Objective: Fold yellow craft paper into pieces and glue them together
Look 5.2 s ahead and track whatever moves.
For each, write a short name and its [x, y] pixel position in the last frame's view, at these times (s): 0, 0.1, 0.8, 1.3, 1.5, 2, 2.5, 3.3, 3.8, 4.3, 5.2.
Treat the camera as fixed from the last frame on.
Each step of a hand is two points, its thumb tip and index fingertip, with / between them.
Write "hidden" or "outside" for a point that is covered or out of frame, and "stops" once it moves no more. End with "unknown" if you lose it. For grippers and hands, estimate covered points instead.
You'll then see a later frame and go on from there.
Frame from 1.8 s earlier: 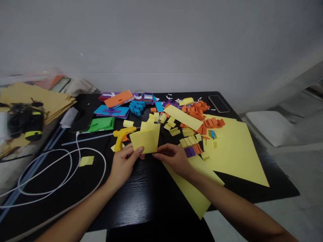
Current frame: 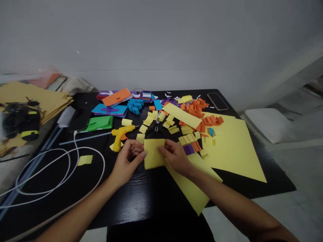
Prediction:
folded yellow paper: [154, 153] [153, 160] [152, 165] [154, 166] [155, 165] [154, 165] [155, 166] [154, 167] [154, 169] [150, 165] [143, 155]
left hand: [147, 152]/[142, 148] [146, 152]/[143, 144] [148, 153]/[149, 150] [149, 155]/[150, 150] [149, 155]/[150, 150] [148, 155]/[150, 150] [150, 156]/[150, 151] [149, 156]/[151, 155] [149, 155]/[149, 155] [144, 151]/[144, 155] [133, 145]/[132, 147]
right hand: [157, 148]/[156, 147] [153, 154]/[153, 153] [154, 152]/[155, 152] [155, 151]/[155, 150] [155, 151]/[155, 150] [155, 152]/[154, 149] [154, 153]/[153, 150] [154, 154]/[152, 151] [152, 156]/[150, 154] [152, 157]/[152, 152] [157, 150]/[161, 148]

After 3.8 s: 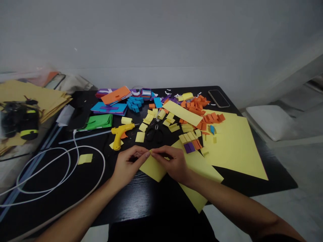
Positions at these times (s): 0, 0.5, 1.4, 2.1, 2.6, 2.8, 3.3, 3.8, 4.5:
folded yellow paper: [153, 167] [150, 163] [143, 153] [144, 151] [145, 150] [147, 151] [153, 160] [148, 170] [146, 169]
left hand: [149, 153]/[149, 153] [143, 150]/[143, 153] [132, 143]/[132, 145] [133, 142]/[133, 144] [133, 142]/[133, 144] [135, 142]/[134, 146] [148, 158]/[144, 162] [155, 162]/[148, 164] [154, 161]/[149, 161]
right hand: [152, 154]/[150, 152] [151, 155]/[151, 150] [157, 148]/[161, 146] [154, 148]/[158, 152] [153, 149]/[153, 149] [154, 148]/[155, 149] [155, 148]/[158, 146] [150, 160]/[152, 155] [157, 156]/[150, 152]

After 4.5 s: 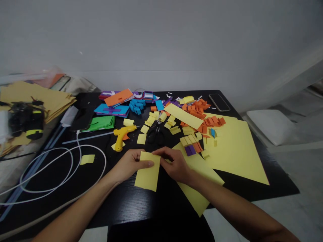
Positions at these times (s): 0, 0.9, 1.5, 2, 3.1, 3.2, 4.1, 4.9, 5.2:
folded yellow paper: [148, 171] [148, 168] [152, 155] [153, 154] [153, 167] [153, 174] [150, 179] [160, 176] [158, 176]
left hand: [155, 164]/[150, 163] [154, 160]/[149, 160] [149, 151]/[146, 154] [145, 147]/[144, 150] [149, 152]/[147, 158] [152, 156]/[149, 163] [151, 161]/[148, 167] [148, 162]/[147, 165] [148, 160]/[148, 163]
right hand: [158, 158]/[152, 154] [153, 157]/[155, 158] [158, 149]/[160, 145] [163, 144]/[162, 145] [152, 159]/[160, 166] [153, 159]/[156, 163] [155, 162]/[157, 162] [157, 160]/[157, 161] [156, 159]/[157, 160]

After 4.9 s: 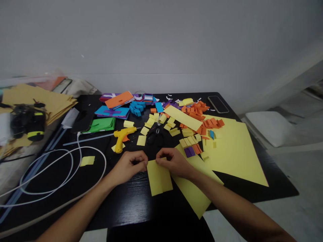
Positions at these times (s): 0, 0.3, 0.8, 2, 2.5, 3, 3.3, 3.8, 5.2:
folded yellow paper: [159, 177] [158, 177] [155, 179] [150, 176] [149, 175] [148, 172] [146, 171] [151, 160] [151, 170]
left hand: [148, 163]/[147, 167] [148, 161]/[148, 165] [151, 161]/[148, 166] [151, 158]/[149, 162] [149, 156]/[147, 160] [148, 152]/[145, 157] [147, 151]/[145, 156] [145, 150]/[144, 143] [148, 154]/[150, 152]
right hand: [156, 162]/[156, 163] [156, 161]/[157, 162] [154, 164]/[155, 166] [152, 161]/[153, 163] [153, 158]/[153, 160] [155, 165]/[149, 158] [153, 171]/[148, 160] [156, 160]/[153, 149] [153, 164]/[151, 155]

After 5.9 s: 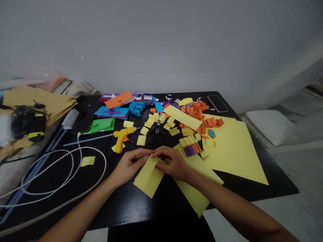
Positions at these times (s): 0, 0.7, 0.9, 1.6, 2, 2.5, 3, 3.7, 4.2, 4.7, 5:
folded yellow paper: [150, 176] [154, 176] [155, 179] [153, 172] [151, 172] [154, 177] [152, 176] [153, 178] [156, 179] [153, 175] [153, 175]
left hand: [150, 156]/[154, 153] [149, 159]/[155, 153] [148, 164]/[160, 157] [151, 160]/[150, 159] [149, 160]/[150, 160] [150, 164]/[152, 160] [150, 163]/[151, 162] [150, 164]/[152, 158] [150, 169]/[157, 160] [150, 162]/[150, 162] [149, 161]/[147, 165]
right hand: [153, 163]/[151, 159] [152, 161]/[155, 155] [152, 161]/[154, 153] [153, 166]/[153, 159] [153, 166]/[154, 162] [156, 161]/[155, 160] [154, 162]/[155, 160] [153, 162]/[155, 153] [152, 164]/[153, 160] [155, 160]/[156, 158] [154, 160]/[155, 157]

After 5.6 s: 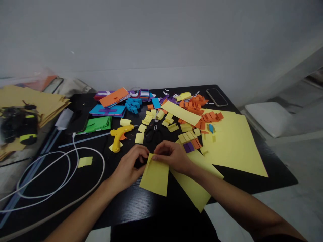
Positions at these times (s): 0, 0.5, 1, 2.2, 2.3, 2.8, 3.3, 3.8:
folded yellow paper: [155, 175] [155, 174] [156, 171] [153, 169] [153, 169] [154, 171] stops
left hand: [149, 162]/[148, 159] [149, 163]/[154, 157] [149, 164]/[153, 156] [148, 162]/[151, 154] [148, 163]/[150, 154] [148, 164]/[149, 155] [148, 165]/[150, 156] [150, 166]/[150, 158]
right hand: [151, 159]/[155, 154] [151, 159]/[155, 153] [151, 158]/[155, 153] [153, 151]/[152, 153] [153, 151]/[152, 153] [152, 153]/[152, 154] [152, 155]/[153, 155] [153, 157]/[153, 155]

